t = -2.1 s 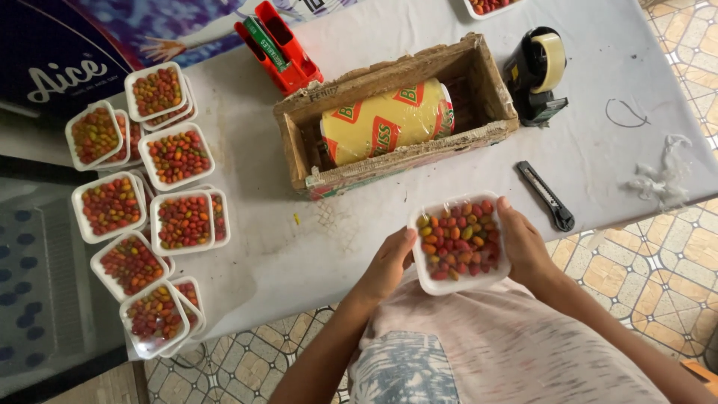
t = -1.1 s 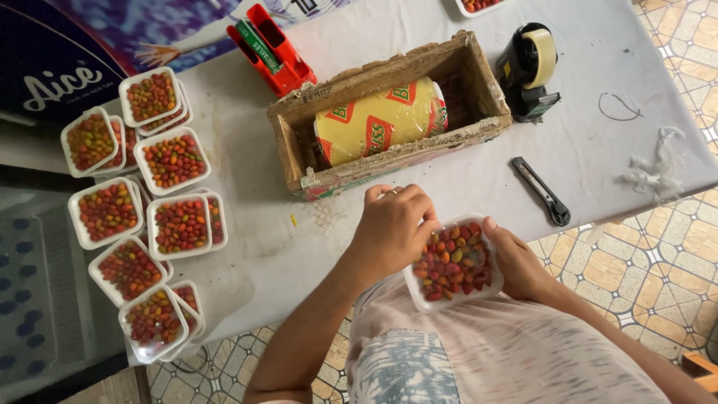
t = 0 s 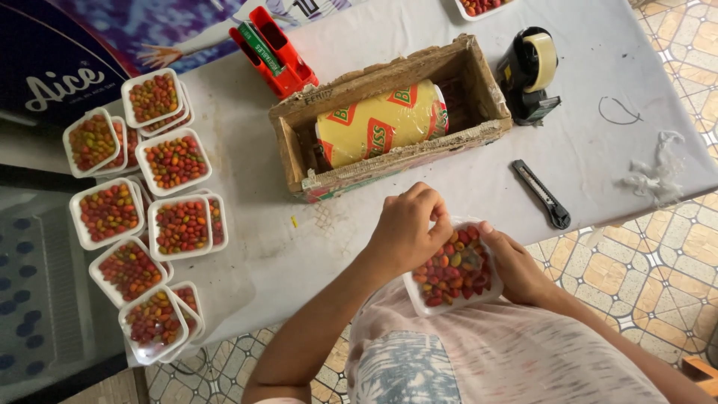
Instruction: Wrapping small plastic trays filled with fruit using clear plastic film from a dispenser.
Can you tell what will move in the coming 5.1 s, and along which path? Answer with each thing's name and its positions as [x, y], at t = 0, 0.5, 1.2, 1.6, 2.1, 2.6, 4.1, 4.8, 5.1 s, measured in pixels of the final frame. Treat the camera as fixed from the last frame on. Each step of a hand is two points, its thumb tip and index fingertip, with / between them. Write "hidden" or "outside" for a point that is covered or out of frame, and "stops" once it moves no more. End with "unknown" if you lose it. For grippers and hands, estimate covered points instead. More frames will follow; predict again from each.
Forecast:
white tray of fruit wrapped in film: [453, 267] [449, 272] [447, 278] [445, 279] [446, 278] [446, 274] [452, 190] [443, 223] [448, 232]
left hand: [445, 216]/[437, 222] [451, 212]/[441, 211] [456, 207]/[447, 220] [468, 235]/[457, 249] [458, 240]/[471, 245] [446, 224]/[448, 234] [444, 233]/[432, 196] [402, 208]/[431, 209] [421, 228]/[424, 222]
right hand: [477, 222]/[456, 232] [463, 227]/[448, 244] [474, 242]/[445, 268] [472, 245]/[453, 266] [485, 237]/[459, 244] [480, 235]/[449, 257] [510, 172]/[471, 163] [494, 185]/[446, 192] [499, 190]/[448, 202]

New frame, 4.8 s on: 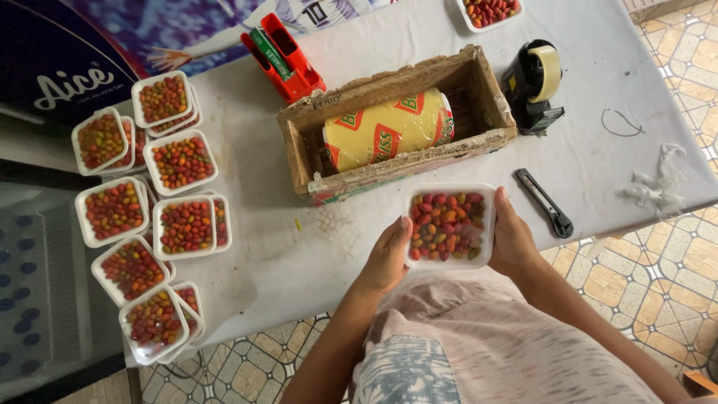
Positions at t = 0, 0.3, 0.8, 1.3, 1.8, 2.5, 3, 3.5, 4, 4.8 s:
white tray of fruit wrapped in film: [449, 226] [453, 235] [454, 260] [451, 265] [451, 266] [449, 267] [450, 274] [449, 280] [446, 283] [442, 283]
left hand: [410, 208]/[437, 210] [427, 230]/[429, 224] [439, 229]/[433, 221] [430, 217]/[427, 223] [444, 223]/[440, 231] [447, 217]/[434, 226] [436, 214]/[440, 232] [433, 222]/[429, 236] [434, 230]/[426, 251] [445, 240]/[436, 253]
right hand: [499, 189]/[452, 196] [504, 194]/[453, 206] [493, 212]/[454, 223] [487, 220]/[451, 227] [485, 222]/[453, 227] [483, 221]/[453, 227] [484, 230]/[450, 236] [485, 237]/[450, 243] [480, 239]/[445, 245] [481, 246]/[443, 253]

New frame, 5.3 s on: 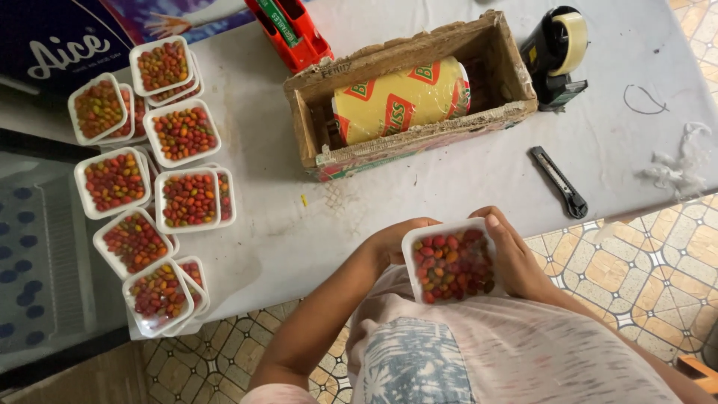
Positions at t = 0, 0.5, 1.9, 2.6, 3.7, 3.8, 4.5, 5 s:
white tray of fruit wrapped in film: [451, 263] [467, 263] [468, 213] [505, 183] [523, 194] stops
black utility knife: [559, 182] [559, 182] [559, 182] [563, 172] [624, 170] stops
left hand: [448, 239]/[457, 246] [468, 250]/[481, 240] [426, 173]/[450, 187] [480, 188]/[460, 171] [565, 105]/[557, 87] [569, 100]/[559, 89] [564, 104]/[553, 93] [589, 97]/[585, 101]
right hand: [488, 223]/[460, 231] [510, 215]/[458, 229] [480, 225]/[466, 203] [564, 186]/[571, 169] [567, 80]/[564, 85] [568, 80]/[565, 83] [589, 135]/[582, 141] [584, 138]/[576, 145]

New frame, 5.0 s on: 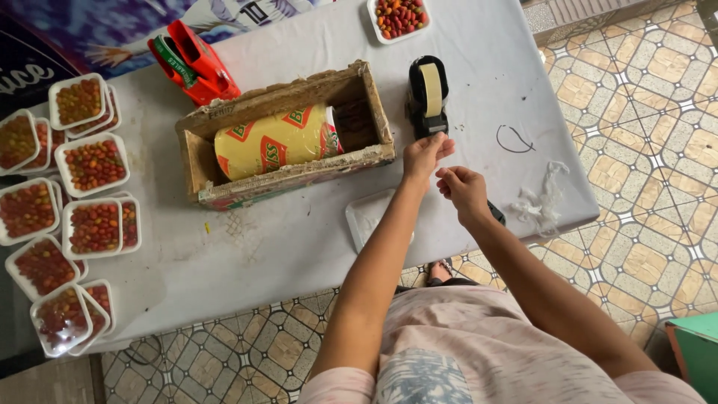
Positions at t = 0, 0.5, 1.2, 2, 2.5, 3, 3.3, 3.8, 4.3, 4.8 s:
strip of clear tape: [439, 159] [438, 157] [377, 213] [388, 210] [385, 212] [387, 209] [391, 209] [390, 208] hidden hidden
left hand: [444, 132]/[447, 134] [441, 138]/[442, 138] [364, 195]/[364, 190] [377, 194]/[377, 193] [379, 196]/[377, 193] [384, 188]/[377, 189] [385, 187]/[375, 188] [385, 187]/[374, 187] [385, 183]/[376, 187] [438, 132]/[430, 120]
right hand: [443, 169]/[437, 175] [437, 170]/[433, 174] [387, 223]/[385, 207] [394, 224]/[403, 222] [392, 227]/[400, 224] [392, 228]/[400, 224] [393, 228]/[400, 225] [395, 221]/[395, 227] [423, 220]/[409, 224] [436, 113]/[439, 115]

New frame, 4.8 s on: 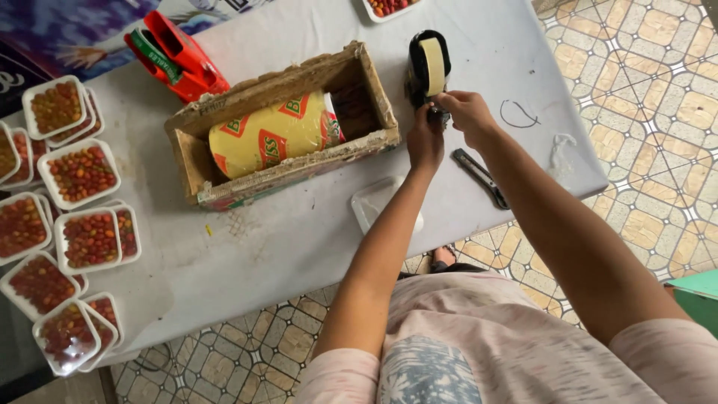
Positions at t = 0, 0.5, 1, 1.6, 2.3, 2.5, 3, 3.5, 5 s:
strip of clear tape: hidden [440, 131] [444, 143] [437, 158] [376, 210] [379, 209] [377, 210] [380, 209] hidden
left hand: [441, 115]/[432, 102] [441, 117]/[433, 106] [446, 108]/[448, 114] [444, 132]/[442, 128] [365, 190]/[362, 187] [371, 186]/[368, 185] [368, 189]/[367, 187] [370, 183]/[364, 183] [441, 127]/[426, 106]
right hand: [437, 95]/[440, 97] [450, 142]/[445, 145] [451, 158]/[444, 162] [442, 177]/[436, 177] [390, 227]/[395, 225] [390, 228]/[398, 225] [385, 228]/[394, 228] [387, 234]/[395, 237] [435, 96]/[437, 97]

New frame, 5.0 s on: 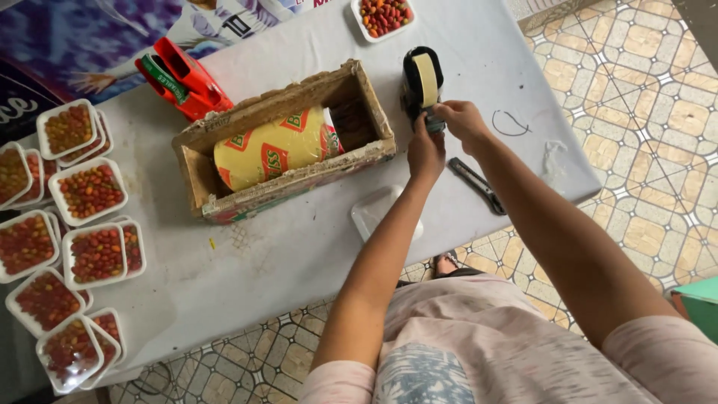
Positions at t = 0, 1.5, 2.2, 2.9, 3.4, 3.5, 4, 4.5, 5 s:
strip of clear tape: hidden [445, 157] [380, 214] [371, 223] [367, 223] [366, 223] [370, 226] [372, 225] hidden
left hand: [439, 134]/[423, 115] [445, 127]/[446, 131] [365, 189]/[364, 185] [358, 200]/[358, 198] [352, 196]/[347, 196] [350, 195]/[349, 194] [362, 205]/[358, 200] [362, 205]/[358, 199] [368, 208]/[358, 198]
right hand: [432, 105]/[433, 107] [448, 175]/[443, 179] [397, 231]/[395, 219] [383, 243]/[390, 239] [383, 244]/[390, 241] [383, 244]/[390, 241] [381, 245]/[393, 245] [385, 247]/[397, 244] [371, 228]/[366, 231]

